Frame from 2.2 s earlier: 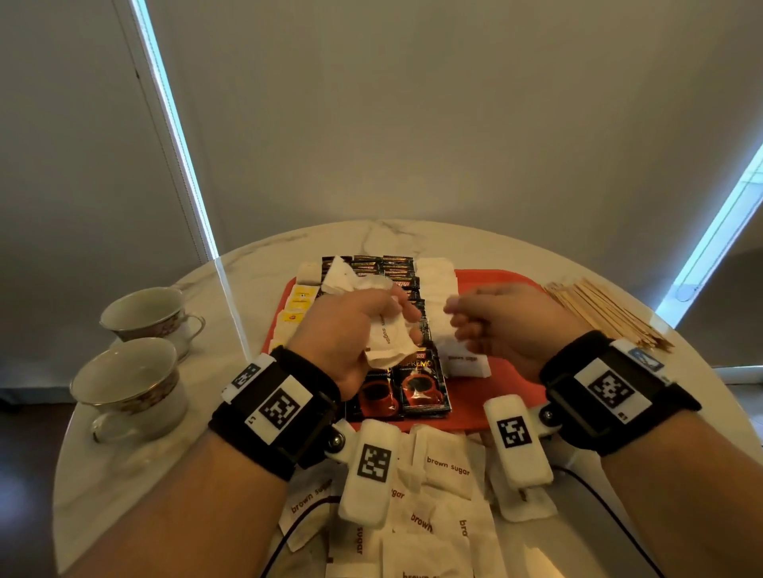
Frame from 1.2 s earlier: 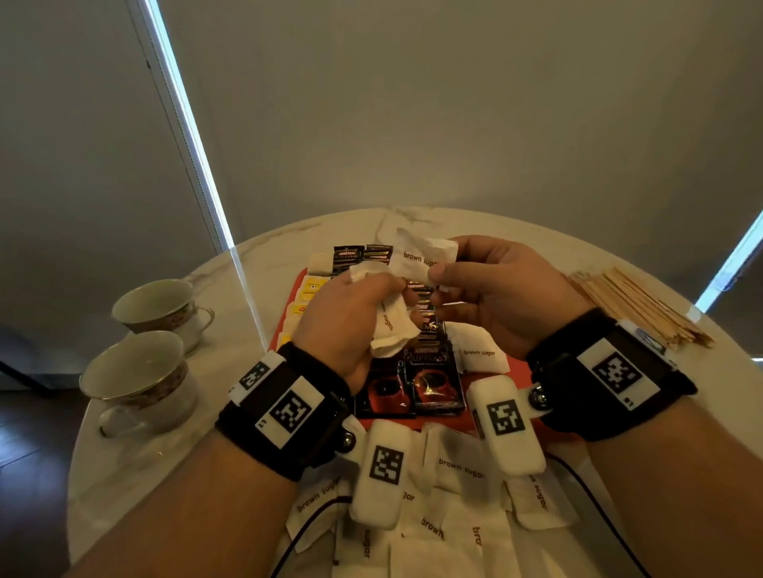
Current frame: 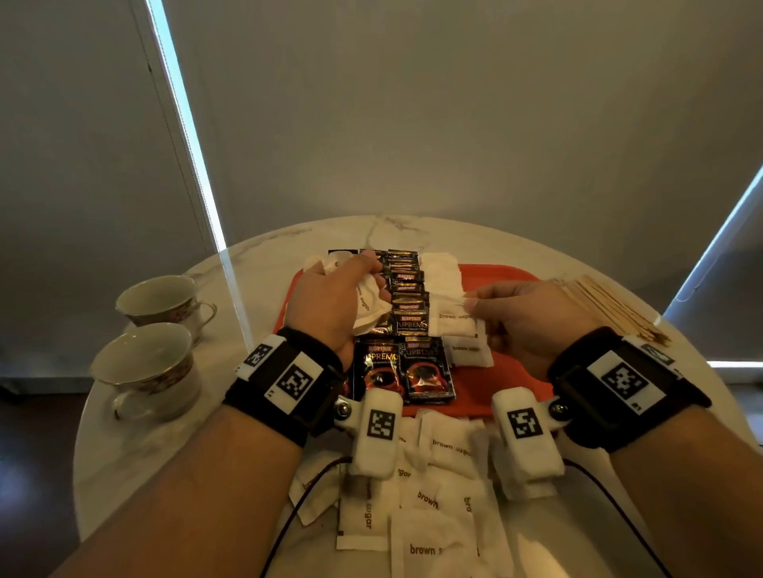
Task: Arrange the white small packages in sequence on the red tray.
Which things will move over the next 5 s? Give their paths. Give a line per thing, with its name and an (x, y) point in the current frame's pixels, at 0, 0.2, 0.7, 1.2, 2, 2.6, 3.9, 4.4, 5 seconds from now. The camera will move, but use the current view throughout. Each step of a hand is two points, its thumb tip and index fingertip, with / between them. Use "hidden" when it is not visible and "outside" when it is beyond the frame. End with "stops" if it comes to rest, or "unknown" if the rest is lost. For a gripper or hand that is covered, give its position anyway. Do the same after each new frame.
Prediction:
handful of white sugar packets: (361, 298) (365, 301) (364, 300) (378, 303) (362, 291) (369, 295) (364, 297) (367, 300) (379, 304)
white brown-sugar packet: (453, 315) (479, 352) (469, 361) (466, 361) (466, 361) (466, 361) hidden hidden hidden
white brown-sugar packet: hidden hidden hidden hidden (414, 286) (411, 289) (476, 374) stops
left hand: (375, 258)/(377, 264) (374, 255)/(375, 262) (375, 255)/(376, 263) (385, 275)/(384, 270) (385, 263)/(380, 262) (396, 270)/(396, 269) (379, 262)/(381, 264) (379, 261)/(380, 264) (380, 287)/(384, 274)
right hand: (464, 308)/(461, 309) (491, 345)/(486, 344) (482, 346)/(479, 344) (450, 317)/(449, 331) (426, 281)/(437, 281) (429, 275)/(429, 262) (490, 378)/(486, 356) (476, 359)/(479, 364) (467, 342)/(462, 353)

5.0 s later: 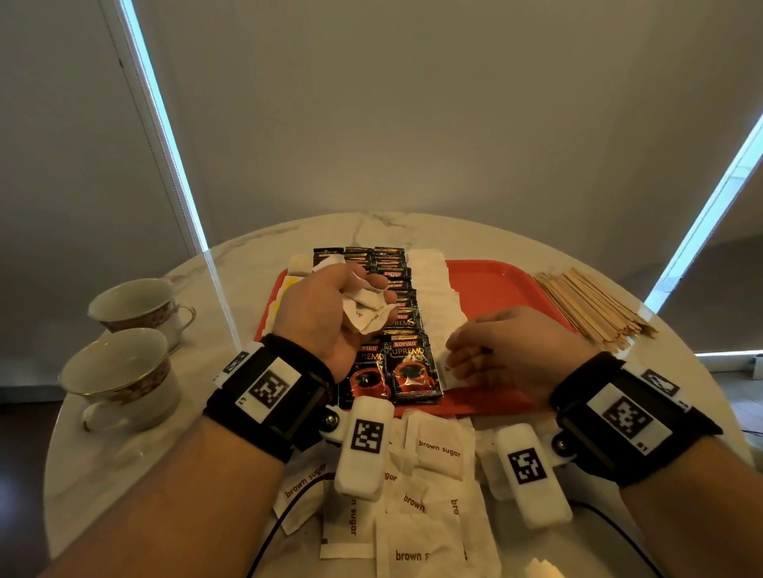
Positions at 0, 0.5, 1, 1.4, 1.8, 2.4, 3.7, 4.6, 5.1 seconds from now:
handful of white sugar packets: (362, 303) (350, 279) (356, 281) (372, 285) (354, 295) (354, 297) (348, 301) (342, 299) (340, 298)
white brown-sugar packet: hidden (386, 295) (414, 300) (429, 301) (413, 280) (473, 382) (464, 381) stops
left hand: (363, 286)/(367, 272) (354, 273)/(341, 253) (399, 272)/(397, 277) (422, 288)/(409, 295) (389, 276)/(383, 277) (379, 263)/(382, 273) (370, 261)/(374, 271) (360, 263)/(361, 269) (351, 272)/(355, 266)
right hand: (453, 339)/(448, 350) (391, 290)/(395, 301) (420, 283)/(423, 271) (427, 266)/(409, 280) (424, 293)/(427, 294) (481, 363)/(473, 362) (480, 302)/(475, 301) (471, 250)/(471, 267) (463, 228)/(456, 251)

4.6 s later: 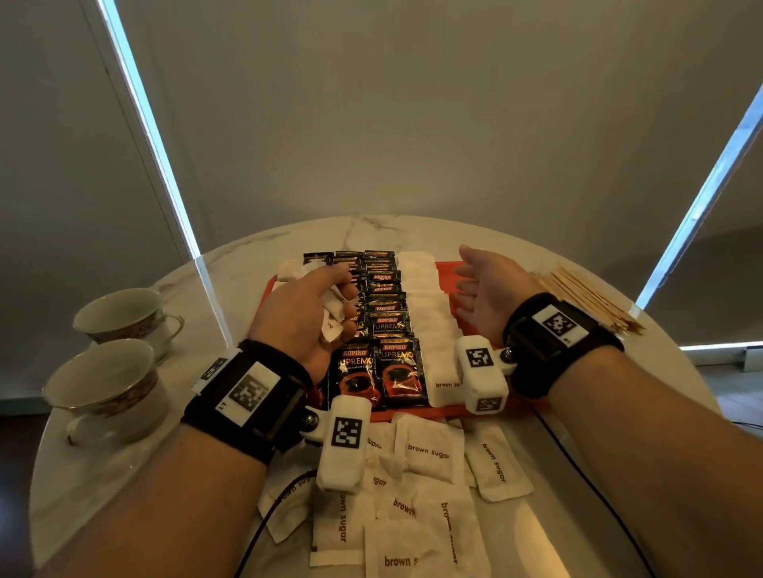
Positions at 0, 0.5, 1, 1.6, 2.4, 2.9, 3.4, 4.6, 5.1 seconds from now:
handful of white sugar packets: (330, 304) (328, 303) (339, 299) (330, 277) (323, 290) (322, 295) (318, 293) (339, 304) (334, 297)
white brown-sugar packet: hidden hidden (357, 281) (360, 275) (366, 278) (461, 264) (451, 265) hidden hidden
left hand: (348, 268)/(348, 273) (338, 277)/(342, 271) (338, 279)/(351, 275) (354, 269)/(352, 268) (344, 261)/(346, 270) (330, 255)/(341, 270) (328, 255)/(336, 267) (359, 264)/(368, 276) (361, 272)/(372, 281)
right hand: (459, 252)/(459, 269) (450, 230)/(445, 253) (441, 225)/(432, 249) (367, 272)/(369, 281) (377, 284)/(375, 281) (471, 265)/(475, 261) (463, 256)/(468, 259) (393, 264)/(394, 267) (380, 268)/(377, 264)

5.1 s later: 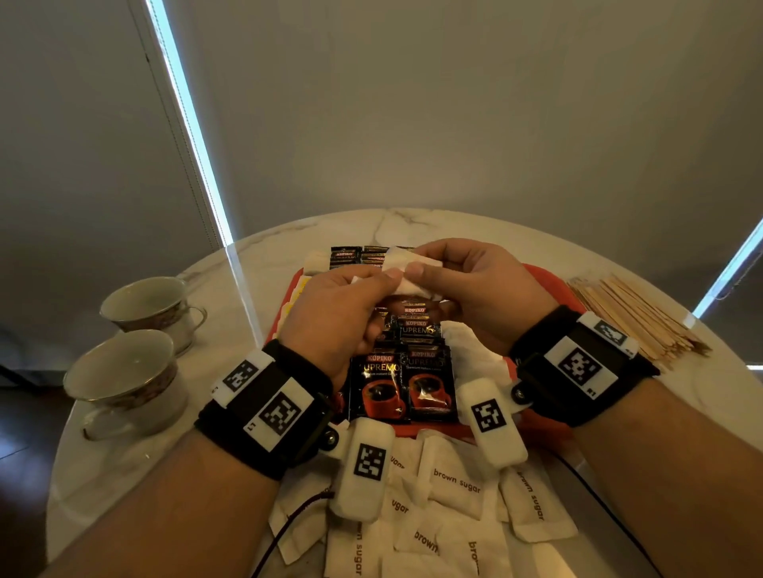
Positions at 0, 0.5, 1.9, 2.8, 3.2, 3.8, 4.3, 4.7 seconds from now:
white brown-sugar packet: (409, 269) (469, 240) hidden hidden hidden (490, 276) hidden hidden
white brown-sugar packet: hidden hidden hidden (407, 283) (396, 283) (499, 260) (492, 274) (486, 277)
white brown-sugar packet: hidden hidden hidden hidden hidden (344, 294) (345, 291) (360, 290)
left hand: (391, 272)/(403, 282) (372, 269)/(369, 267) (373, 314)/(373, 270) (391, 280)/(387, 279) (375, 266)/(375, 270) (343, 288)/(344, 268) (345, 305)/(351, 269) (364, 306)/(357, 263)
right hand: (412, 269)/(409, 264) (479, 256)/(488, 242) (447, 250)/(445, 256) (403, 283)/(402, 276) (406, 288)/(409, 283) (516, 267)/(516, 262) (501, 280)/(507, 285) (494, 280)/(494, 284)

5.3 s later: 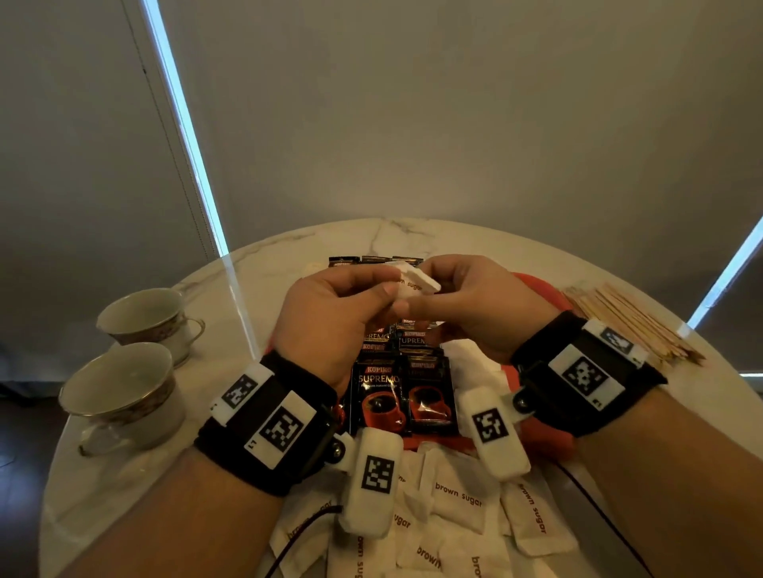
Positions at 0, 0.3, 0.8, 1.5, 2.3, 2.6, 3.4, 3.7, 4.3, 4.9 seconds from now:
white brown-sugar packet: (414, 281) (407, 286) (399, 283) (501, 282) (490, 290) stops
bunch of white sugar packets: (432, 540) (432, 540) (432, 540) (432, 540) (432, 540) (432, 540) (432, 540) (432, 540) (432, 540) (387, 511)
left hand: (392, 287)/(399, 275) (396, 291)/(402, 258) (392, 291)/(393, 260) (372, 279)/(355, 248) (367, 277)/(351, 249) (366, 275)/(350, 246) (359, 273)/(345, 246) (358, 270)/(344, 248) (344, 449)/(335, 428) outside/(342, 483)
right hand: (397, 310)/(402, 296) (424, 260)/(413, 284) (421, 284)/(422, 279) (519, 287)/(520, 277) (505, 299)/(508, 298) (503, 284)/(506, 288) (508, 235)/(504, 245) (507, 225)/(504, 230) outside/(404, 456) outside/(375, 497)

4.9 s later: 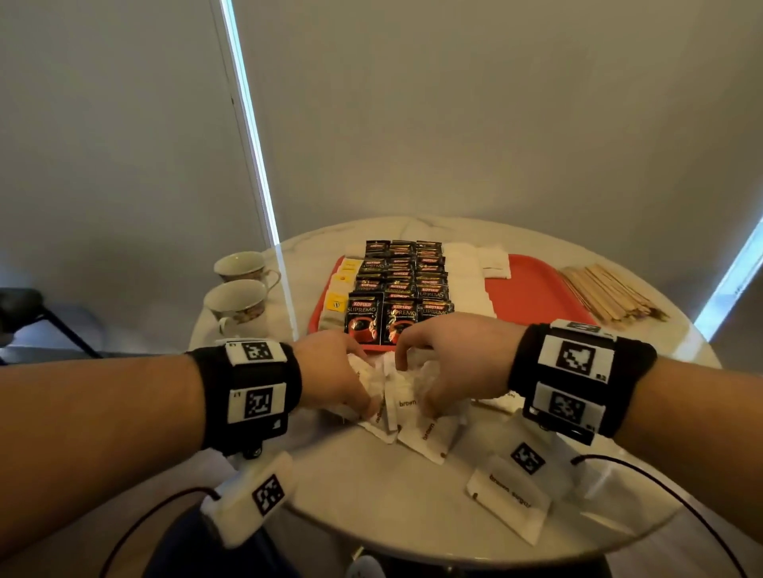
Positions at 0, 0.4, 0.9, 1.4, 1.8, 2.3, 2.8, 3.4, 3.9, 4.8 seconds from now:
bunch of white sugar packets: (403, 399) (398, 389) (392, 308) (395, 265) (393, 241) (401, 244) (395, 245) (390, 244) (388, 241) (400, 254)
white brown-sugar packet: hidden hidden hidden (424, 251) (452, 230) (444, 247) (438, 255) (501, 268) (497, 273) hidden
left hand: (380, 412)/(373, 367) (357, 362)/(358, 349) (355, 256)/(389, 303) (403, 262)/(394, 253) (407, 231)/(403, 233) (434, 252)/(416, 233) (423, 254)/(419, 243) (414, 243)/(407, 240) (412, 241)/(407, 236) (425, 255)/(422, 244)
right hand: (418, 413)/(394, 366) (405, 388)/(391, 359) (408, 296)/(399, 269) (428, 257)/(420, 252) (448, 231)/(455, 225) (441, 240)/(439, 243) (451, 250)/(450, 249) (512, 272)/(511, 271) (510, 268)/(513, 270) (439, 247)/(438, 246)

